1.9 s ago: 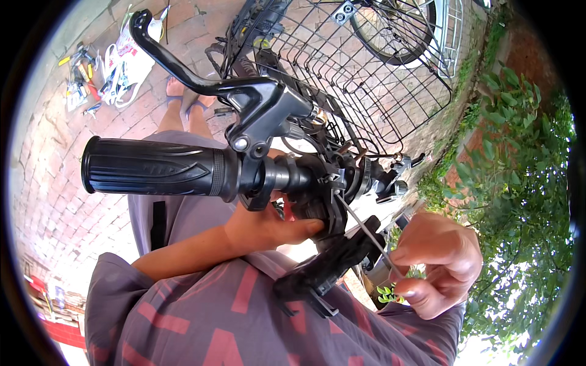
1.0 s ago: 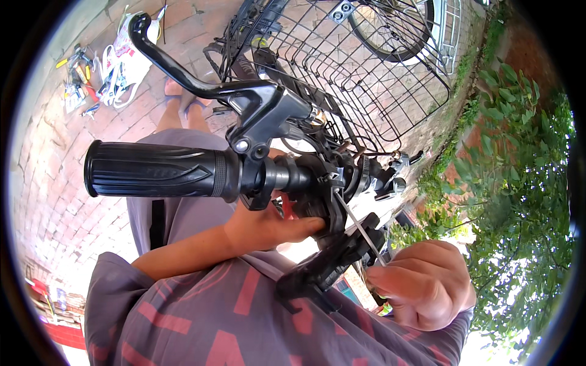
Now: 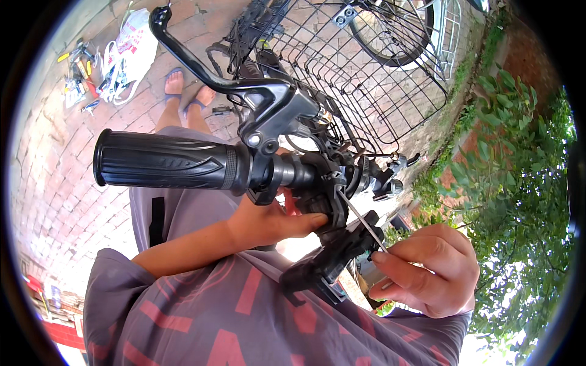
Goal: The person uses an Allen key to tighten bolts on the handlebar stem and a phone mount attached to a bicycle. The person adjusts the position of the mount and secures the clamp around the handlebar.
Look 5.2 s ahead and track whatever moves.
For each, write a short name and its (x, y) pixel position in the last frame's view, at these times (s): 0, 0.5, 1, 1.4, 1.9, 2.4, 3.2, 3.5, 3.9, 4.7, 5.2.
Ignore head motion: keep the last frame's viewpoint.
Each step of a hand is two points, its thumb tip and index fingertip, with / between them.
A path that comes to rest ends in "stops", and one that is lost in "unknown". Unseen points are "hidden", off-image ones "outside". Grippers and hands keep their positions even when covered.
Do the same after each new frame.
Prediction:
silver Allen key: (369, 229) (366, 230) (365, 231) (367, 237) (371, 230) (366, 224) (364, 223) (365, 226) (369, 225) (413, 271) (357, 356)
black phone mount: (331, 259) (329, 259) (329, 261) (327, 264) (327, 250) (321, 238) (318, 240) (314, 242) (317, 240) (317, 231) (283, 211)
left hand: (307, 222)/(315, 172) (310, 221)/(315, 168) (313, 223)/(315, 166) (316, 226)/(308, 170) (314, 217)/(304, 168) (313, 210)/(308, 179) (313, 211)/(303, 164) (309, 212)/(303, 158) (311, 212)/(310, 159) (310, 202)/(308, 162) (261, 144)/(300, 159)
right hand: (365, 295)/(376, 258) (382, 283)/(375, 269) (381, 287)/(380, 267) (390, 268)/(394, 245) (377, 275)/(366, 286) (380, 261)/(357, 277) (361, 283)/(366, 253) (374, 270)/(375, 256) (377, 269)/(385, 236) (422, 300)/(434, 298) (374, 350)/(351, 350)

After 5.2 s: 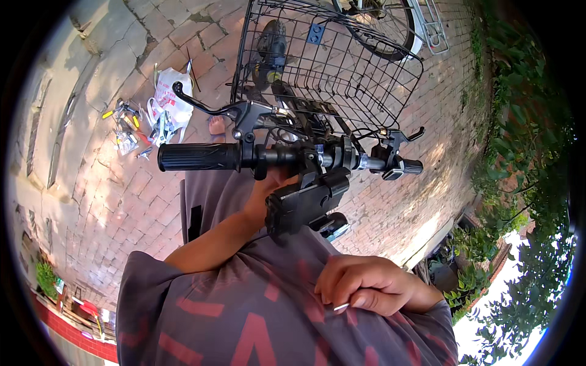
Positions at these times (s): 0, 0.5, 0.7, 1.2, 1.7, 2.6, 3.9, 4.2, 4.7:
silver Allen key: (342, 307) (342, 127) (331, 158) (335, 173) (332, 169) (330, 168) (331, 168) (328, 166) (336, 172)
black phone mount: (307, 203) (312, 218) (318, 221) (325, 226) (327, 225) (331, 223) (334, 224) stops
left hand: (278, 152)/(314, 159) (301, 194)/(295, 156) (307, 197)/(293, 153) (311, 200)/(294, 154) (313, 197)/(300, 151) (317, 193)/(302, 155) (318, 193)/(302, 159) (320, 193)/(304, 159) (322, 196)/(307, 156)
right hand: (358, 303)/(337, 301) (350, 136)/(344, 129) (345, 156)/(335, 148) (352, 166)/(340, 162) (348, 159)/(339, 158) (348, 161)/(340, 154) (347, 161)/(346, 152) (345, 157)/(339, 150) (348, 172)/(339, 162)

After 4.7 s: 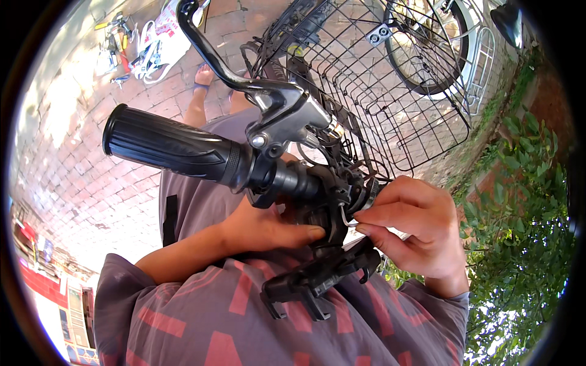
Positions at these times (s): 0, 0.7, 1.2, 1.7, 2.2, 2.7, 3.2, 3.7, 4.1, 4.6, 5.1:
silver Allen key: (353, 224) (347, 230) (352, 228) (348, 233) (370, 230) (363, 219) (356, 217) (346, 229) (350, 227) (341, 235) (357, 238)
black phone mount: (320, 275) (315, 275) (312, 276) (310, 278) (310, 278) (316, 277) (315, 277) (315, 276) (310, 277) (310, 279) (307, 283)
left hand: (317, 233)/(314, 175) (311, 235)/(307, 173) (305, 239)/(305, 177) (305, 241)/(306, 174) (310, 241)/(296, 171) (309, 235)/(302, 172) (309, 235)/(299, 178) (307, 238)/(306, 175) (308, 239)/(304, 174) (305, 243)/(307, 176) (302, 242)/(303, 187)
right hand: (364, 227)/(365, 217) (351, 237)/(347, 230) (375, 231)/(359, 223) (364, 236)/(354, 231) (390, 217)/(386, 210) (404, 217)/(391, 202) (398, 211)/(393, 190) (367, 234)/(364, 227) (371, 230)/(365, 227) (354, 245)/(347, 235) (372, 240)/(366, 230)

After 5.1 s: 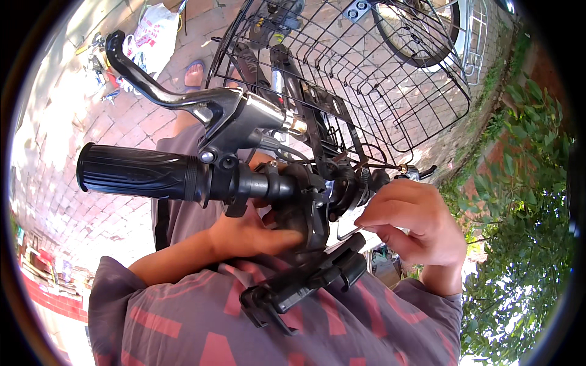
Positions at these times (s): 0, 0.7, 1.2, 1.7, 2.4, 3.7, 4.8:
silver Allen key: (350, 232) (353, 216) (345, 218) (345, 217) (348, 219) (344, 221) (341, 224)
left hand: (294, 240)/(294, 181) (298, 235)/(280, 171) (303, 238)/(285, 169) (301, 239)/(284, 168) (298, 240)/(297, 172) (299, 239)/(280, 171) (296, 243)/(293, 172)
right hand: (368, 233)/(358, 224) (393, 213)/(377, 196) (395, 220)/(377, 190) (400, 220)/(382, 194) (396, 217)/(378, 194) (391, 222)/(375, 196) (378, 222)/(366, 203)

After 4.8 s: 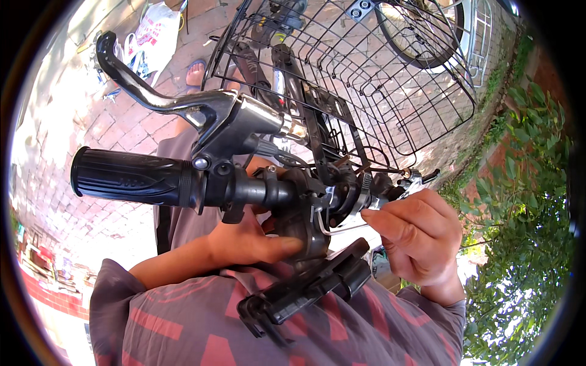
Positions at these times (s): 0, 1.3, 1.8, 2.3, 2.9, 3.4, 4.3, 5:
silver Allen key: (342, 231) (355, 204) (306, 243) (285, 173) (286, 172) (272, 165) (289, 219) (291, 228)
black phone mount: (305, 288) (259, 250) (274, 154) (272, 123) (253, 134) (259, 157) (307, 160) (310, 156)
left hand: (296, 249)/(294, 175) (262, 213)/(266, 158) (253, 180)/(272, 177) (267, 142)/(282, 154) (211, 172)/(248, 141) (245, 178)/(260, 158) (269, 187)/(286, 161) (273, 177)/(287, 152)
right hand: (380, 228)/(368, 210) (356, 230)/(361, 223) (288, 247)/(285, 244) (271, 179)/(268, 151) (275, 188)/(252, 160) (258, 178)/(245, 148) (270, 224)/(287, 228) (274, 233)/(289, 230)

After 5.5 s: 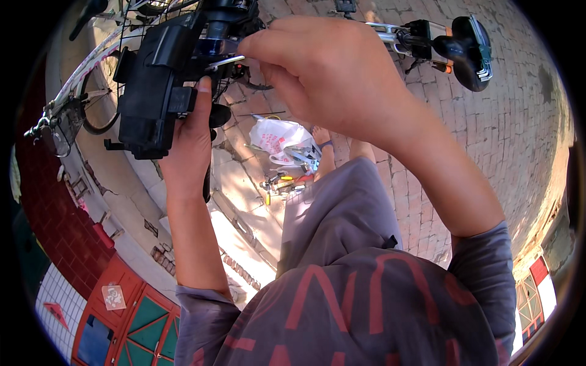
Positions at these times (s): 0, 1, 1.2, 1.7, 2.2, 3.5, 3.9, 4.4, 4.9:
silver Allen key: (229, 60) (232, 19) (219, 22) (190, 65) (192, 62) (171, 42) (185, 52) (198, 63) hidden
black phone mount: (157, 87) (165, 86) (165, 88) (160, 82) (166, 77) (156, 93) (152, 92) (160, 85) (153, 91)
left hand: (204, 81)/(193, 76) (213, 85)/(200, 80) (214, 85)/(201, 77) (217, 85)/(203, 75) (223, 74)/(204, 65) (231, 74)/(190, 54) stops
right hand: (268, 67)/(267, 62) (221, 61)/(218, 45) (224, 62)/(211, 41) (213, 65)/(211, 52) (216, 75)/(213, 57) (152, 65)/(163, 58) (168, 83)/(173, 89) (159, 58)/(176, 55) (148, 108)/(176, 84)

